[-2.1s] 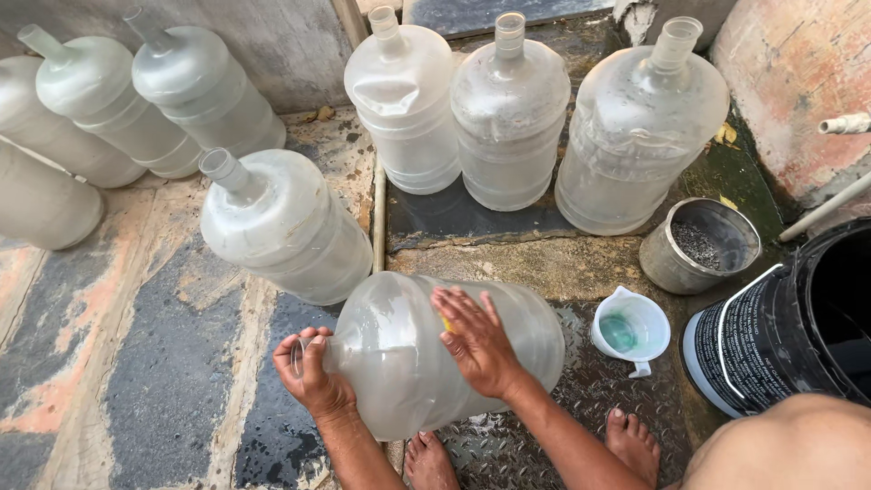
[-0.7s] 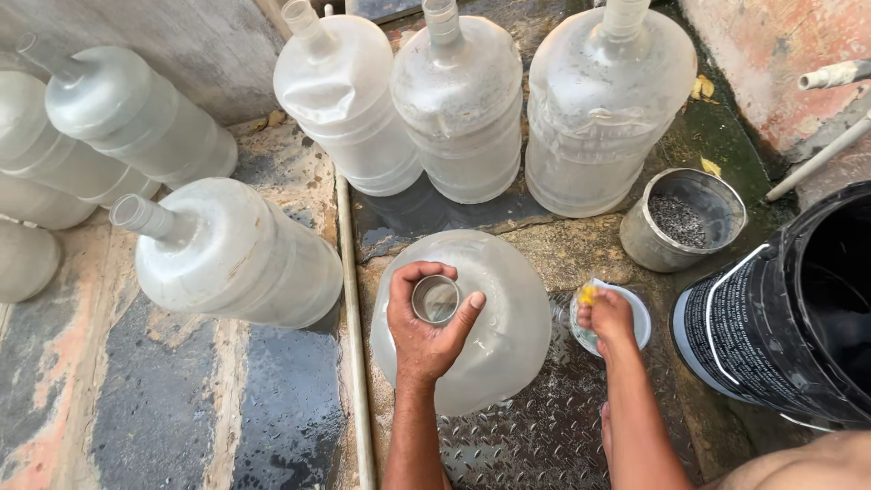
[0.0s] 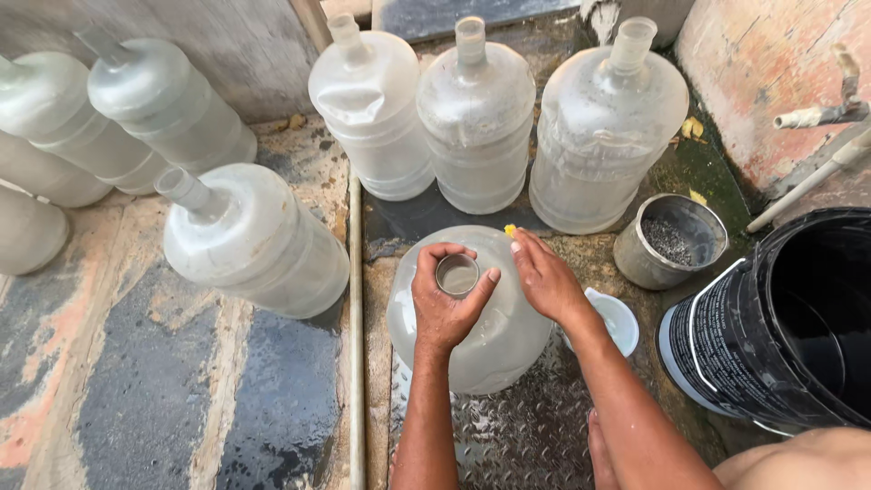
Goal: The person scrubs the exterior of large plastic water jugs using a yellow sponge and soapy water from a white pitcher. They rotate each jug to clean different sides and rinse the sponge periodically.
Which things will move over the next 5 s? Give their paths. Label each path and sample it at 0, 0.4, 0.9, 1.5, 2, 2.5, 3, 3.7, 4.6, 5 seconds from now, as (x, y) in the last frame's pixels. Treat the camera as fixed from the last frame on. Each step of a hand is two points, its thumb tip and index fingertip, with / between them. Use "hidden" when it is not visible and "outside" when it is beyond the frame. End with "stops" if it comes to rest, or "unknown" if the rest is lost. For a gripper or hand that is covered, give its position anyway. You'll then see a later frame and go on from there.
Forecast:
large translucent plastic water jug: (471, 310) (477, 312) (411, 337) (425, 353) (466, 314) (474, 307) (473, 304) (452, 322) (425, 342) (421, 345)
small yellow sponge: (510, 231) (559, 250) (511, 282) (454, 280) (495, 272) (539, 263) (527, 277) (509, 284) (431, 305) (480, 293)
left hand: (496, 273)/(460, 251) (550, 266)/(523, 237) (304, 328)/(278, 334) (311, 340)/(283, 336) (479, 303)/(445, 273) (501, 294)/(468, 261) (510, 281)/(474, 254) (426, 310)/(390, 280) (302, 324)/(283, 334) (297, 319)/(277, 321)
right hand: (516, 253)/(520, 232) (548, 304)/(560, 263) (496, 304)/(508, 280) (471, 304)/(462, 281) (594, 333)/(594, 328) (546, 274)/(533, 251) (514, 292)/(516, 251) (531, 289)/(518, 253) (445, 338)/(445, 291) (479, 302)/(479, 282)

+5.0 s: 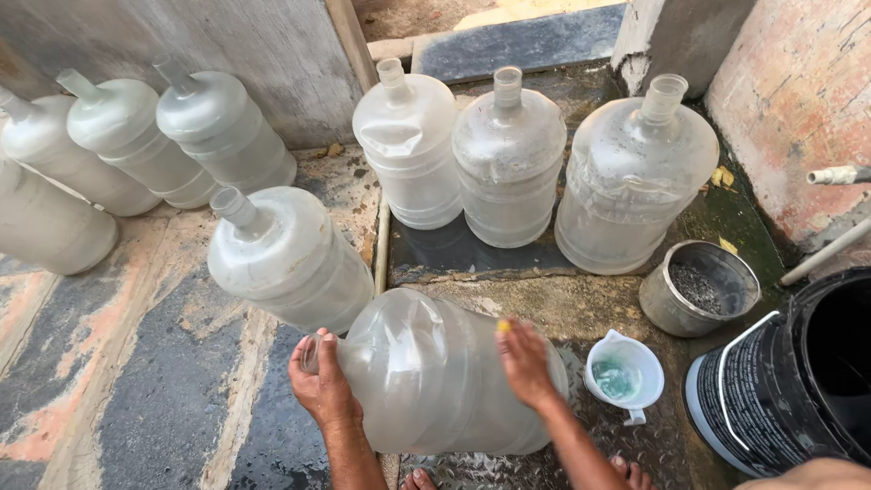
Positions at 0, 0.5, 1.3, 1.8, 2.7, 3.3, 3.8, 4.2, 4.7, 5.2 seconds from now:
large translucent plastic water jug: (442, 374) (437, 386) (496, 322) (508, 315) (494, 312) (481, 325) (475, 319) stops
small yellow sponge: (504, 327) (540, 344) (744, 299) (628, 180) (870, 369) outside outside (809, 371) (684, 397) hidden
white plastic pitcher: (623, 373) (623, 373) (665, 301) (669, 142) (861, 397) (800, 388) outside (729, 342) (625, 372) (624, 372)
left hand: (325, 338)/(305, 338) (326, 341)/(297, 347) (550, 280)/(516, 254) (635, 255)/(599, 229) (514, 266)/(484, 249) (465, 279)/(435, 268) (486, 272)/(453, 258) (495, 267)/(462, 255) (497, 284)/(462, 268) (498, 286)/(464, 270)
right hand: (502, 336)/(503, 315) (546, 343)/(547, 342) (710, 307)/(729, 263) (656, 187)/(618, 146) outside (809, 386)/(798, 380) outside (780, 375)/(772, 345) (674, 381)/(689, 374) (604, 306)/(598, 308)

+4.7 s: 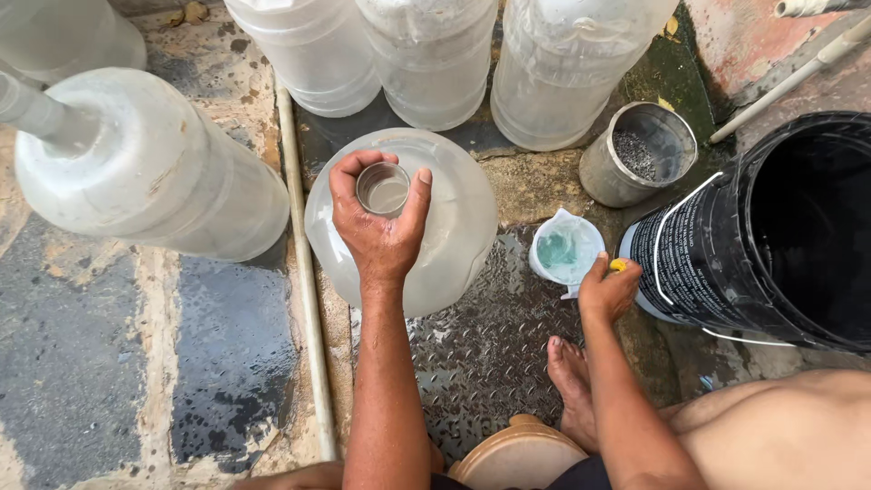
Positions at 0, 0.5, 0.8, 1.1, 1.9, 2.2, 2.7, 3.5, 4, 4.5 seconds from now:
large translucent plastic water jug: (401, 220) (402, 222) (400, 215) (430, 226) (361, 309) (371, 311) (347, 293) (461, 118) (428, 79) (430, 62)
small yellow sponge: (618, 264) hidden hidden hidden hidden hidden hidden outside hidden hidden
left hand: (424, 174)/(377, 158) (426, 177)/(379, 161) (407, 167)/(383, 156) (472, 209)/(449, 176) (222, 332)/(191, 328) (214, 329)/(175, 314) (160, 381)/(106, 364) (420, 256)/(416, 219) (419, 228)/(423, 195) (400, 220)/(413, 194)
right hand: (609, 250)/(624, 242) (544, 183)/(537, 186) (405, 294)/(415, 239) (470, 161)/(472, 126) (424, 237)/(420, 216) (471, 220)/(468, 238) (507, 193)/(489, 211) (745, 3)/outside (456, 233)/(439, 222) (443, 225)/(435, 192)

